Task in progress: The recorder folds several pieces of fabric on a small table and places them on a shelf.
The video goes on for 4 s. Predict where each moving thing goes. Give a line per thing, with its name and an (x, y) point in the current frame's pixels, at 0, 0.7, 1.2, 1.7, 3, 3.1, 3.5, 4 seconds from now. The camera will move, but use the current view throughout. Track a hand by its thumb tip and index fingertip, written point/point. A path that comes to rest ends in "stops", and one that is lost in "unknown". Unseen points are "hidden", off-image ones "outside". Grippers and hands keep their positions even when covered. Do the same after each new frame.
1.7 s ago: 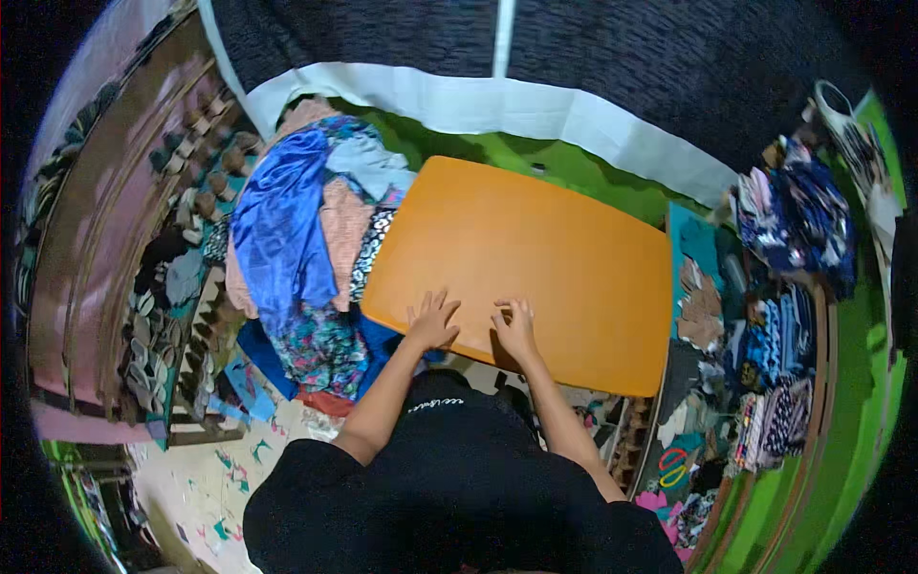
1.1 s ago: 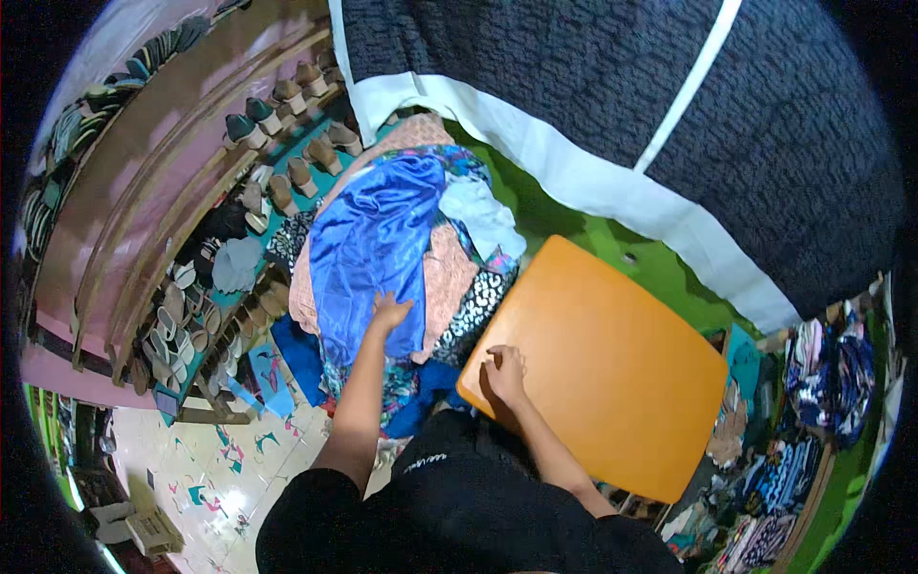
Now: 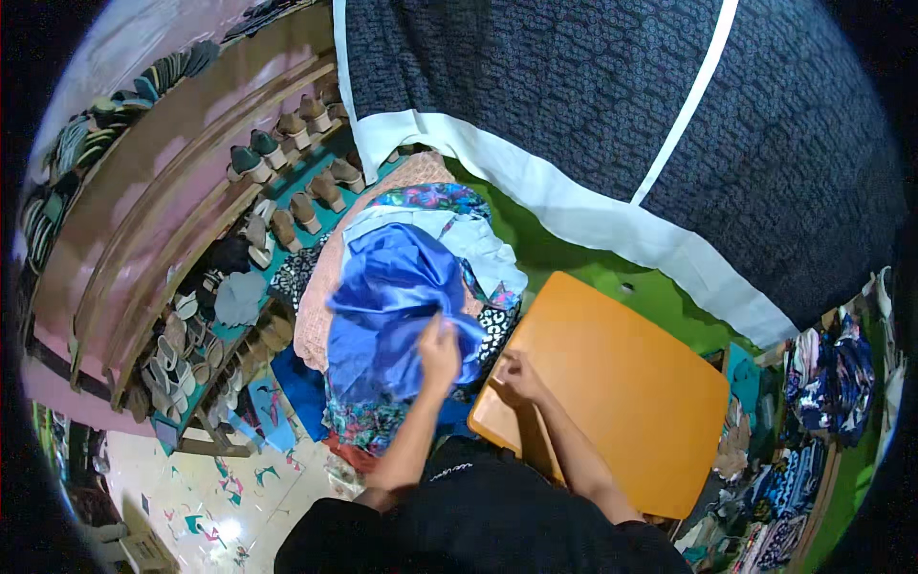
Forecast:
blue satin fabric: (394, 309) (782, 348) (677, 405) (727, 433) (666, 436) (665, 444) (681, 452) (657, 446)
left hand: (447, 324)/(447, 319) (486, 387)/(483, 375) (613, 423)/(610, 398) (652, 429)/(647, 429) (554, 368)/(547, 367) (576, 387)/(558, 376) (590, 431)/(589, 418) (501, 431)/(510, 418)
right hand: (500, 369)/(502, 356) (612, 503)/(633, 483) (603, 466)/(613, 440) (665, 447)/(661, 443) (663, 490)/(658, 494) (642, 501)/(643, 508) (660, 448)/(675, 434) (651, 376)/(648, 383)

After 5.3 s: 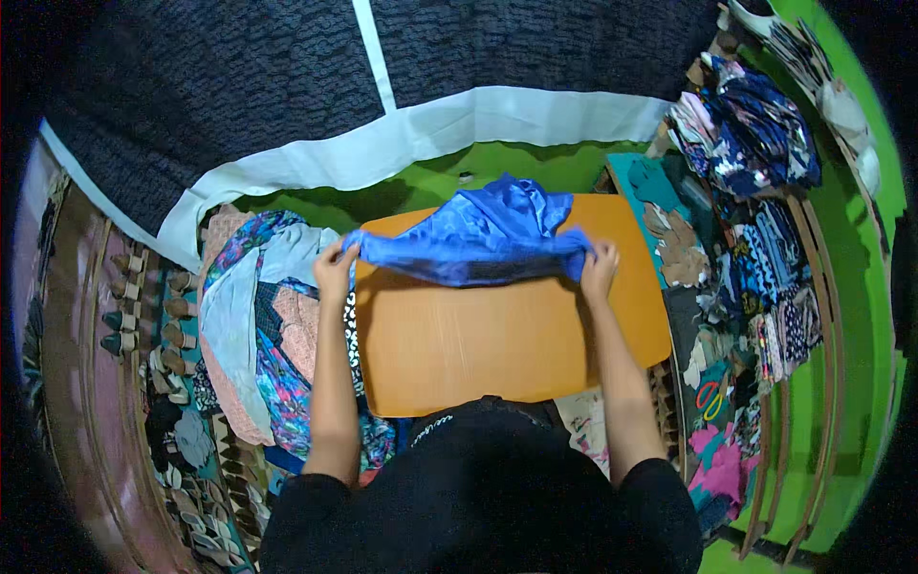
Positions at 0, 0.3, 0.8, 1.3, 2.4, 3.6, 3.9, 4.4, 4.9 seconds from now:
blue satin fabric: (480, 237) (533, 138) (497, 226) (468, 248) (467, 204) (502, 272) (528, 299) (523, 342) (520, 330)
left hand: (357, 247)/(353, 243) (370, 81)/(365, 79) (369, 298)/(366, 291) (502, 306)/(504, 279) (256, 252)/(264, 232) (329, 388)/(332, 370) (364, 440)/(358, 422) (389, 430)/(375, 421) (476, 380)/(461, 360)
right hand: (591, 250)/(594, 244) (695, 109)/(683, 100) (598, 307)/(600, 292) (494, 316)/(489, 295) (646, 131)/(639, 136) (673, 320)/(669, 319) (705, 323)/(696, 317) (700, 293)/(687, 285) (486, 385)/(486, 364)

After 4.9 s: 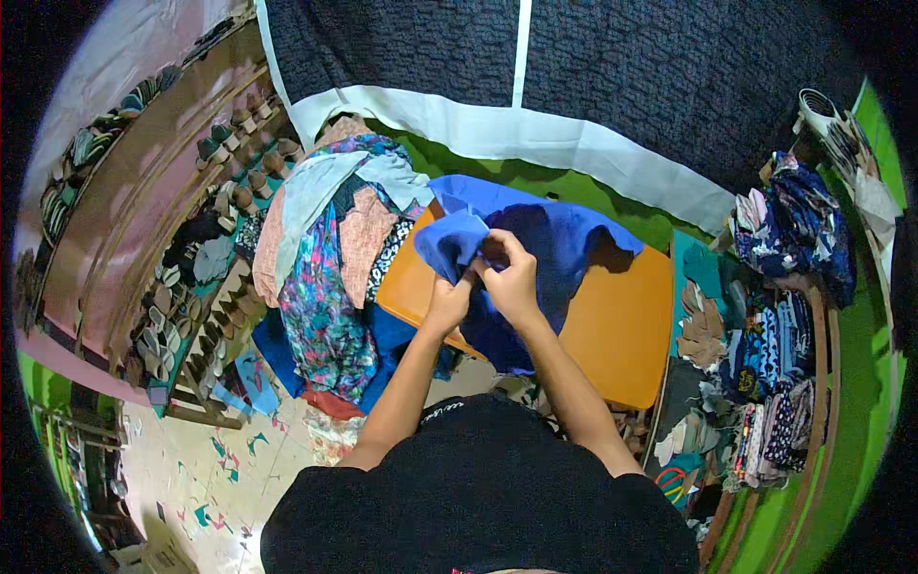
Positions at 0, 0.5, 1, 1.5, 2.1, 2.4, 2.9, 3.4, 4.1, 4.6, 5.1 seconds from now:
blue satin fabric: (524, 237) (507, 233) (499, 276) (485, 247) (542, 197) (562, 145) (607, 106) (610, 148) (618, 175) (532, 284) (507, 316)
left hand: (473, 267)/(470, 248) (441, 259)/(450, 246) (454, 257)/(462, 243) (483, 286)/(474, 264) (463, 203)/(476, 211) (514, 62)/(532, 74) (538, 6)/(544, 2) (514, 67)/(515, 70) (498, 102)/(509, 95) (412, 297)/(427, 292) (376, 346)/(387, 346)
right hand: (479, 258)/(486, 239) (463, 258)/(465, 240) (471, 242)/(473, 198) (463, 174)/(470, 166) (650, 158)/(653, 157) (676, 166)/(675, 166) (735, 157)/(733, 149) (723, 186)/(721, 179) (710, 267)/(714, 257) (607, 405)/(613, 390) (584, 477)/(584, 471)

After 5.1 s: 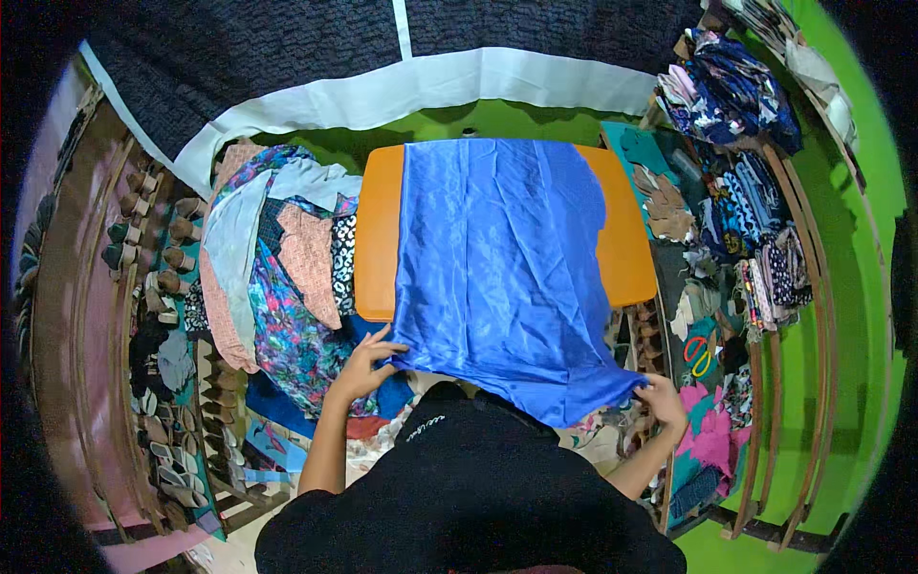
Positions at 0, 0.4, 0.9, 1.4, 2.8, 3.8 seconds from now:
blue satin fabric: (502, 273) (506, 224) (503, 218) (501, 222) (474, 248) (432, 126)
left hand: (390, 365)/(400, 359) (372, 285)/(388, 266) (393, 282)/(393, 288) (368, 273)/(370, 266) (457, 178)/(459, 159) (406, 60)/(408, 58)
right hand: (636, 386)/(633, 381) (683, 290)/(687, 276) (617, 246)/(621, 241) (600, 274)/(595, 254) (472, 198)/(470, 158) (511, 136)/(498, 116)

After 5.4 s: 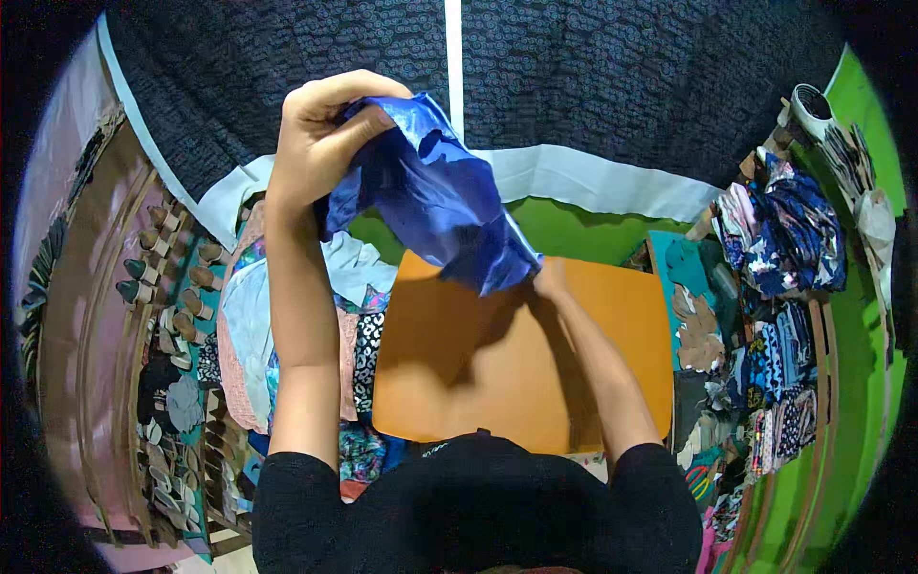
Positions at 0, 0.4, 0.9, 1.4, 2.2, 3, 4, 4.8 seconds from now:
blue satin fabric: (438, 194) (456, 346) (526, 368) (524, 380) (491, 397) (498, 411) (503, 425) (513, 494)
left hand: (372, 124)/(385, 109) (351, 411)/(375, 382) (546, 463)/(550, 453) (542, 486)/(543, 476) (494, 503)/(497, 497) (494, 505)/(498, 498) (493, 520)/(501, 504) (480, 510)/(487, 500)
right hand: (526, 274)/(524, 271) (573, 230)/(573, 216) (574, 363)/(574, 354) (574, 420)/(552, 422) (533, 437)/(527, 433) (543, 450)/(546, 446) (517, 491)/(514, 479) (545, 573)/(549, 568)

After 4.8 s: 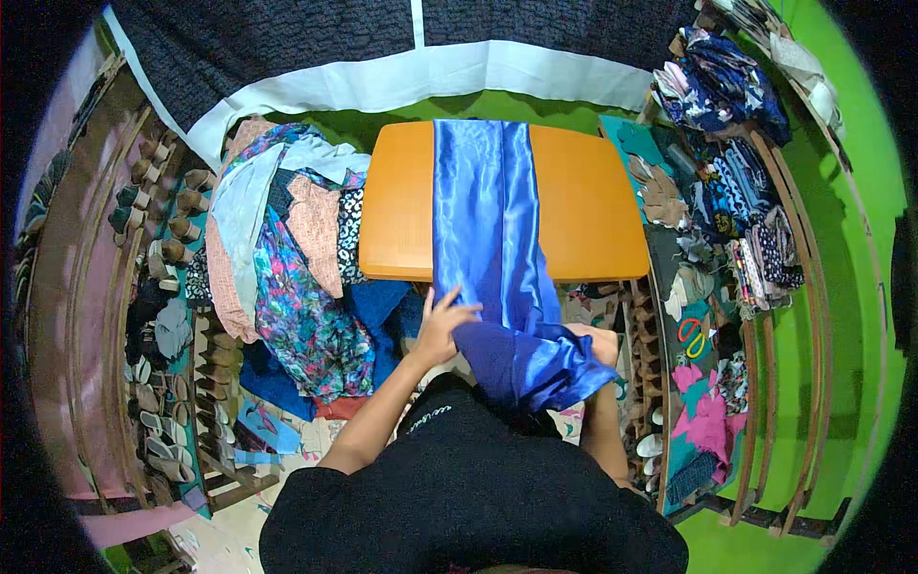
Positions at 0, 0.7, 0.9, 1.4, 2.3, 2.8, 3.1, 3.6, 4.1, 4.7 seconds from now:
blue satin fabric: (499, 273) (493, 245) (492, 240) (481, 237) (471, 228) (502, 65) outside (477, 205) (475, 225) (476, 216)
left hand: (471, 331)/(476, 318) (483, 312)/(461, 273) (471, 266)/(449, 253) (458, 249)/(440, 237) (437, 200)/(436, 200) outside/(453, 3) outside (411, 276)/(433, 267) (406, 272)/(423, 262) (436, 212)/(424, 203)
right hand: (552, 343)/(554, 333) (553, 196)/(553, 195) (516, 193)/(525, 194) (505, 210)/(520, 210) (502, 223)/(508, 221) (549, 25)/(549, 22) (565, 14)/(569, 5) (514, 262)/(512, 261) (516, 280)/(520, 274) (533, 221)/(557, 217)

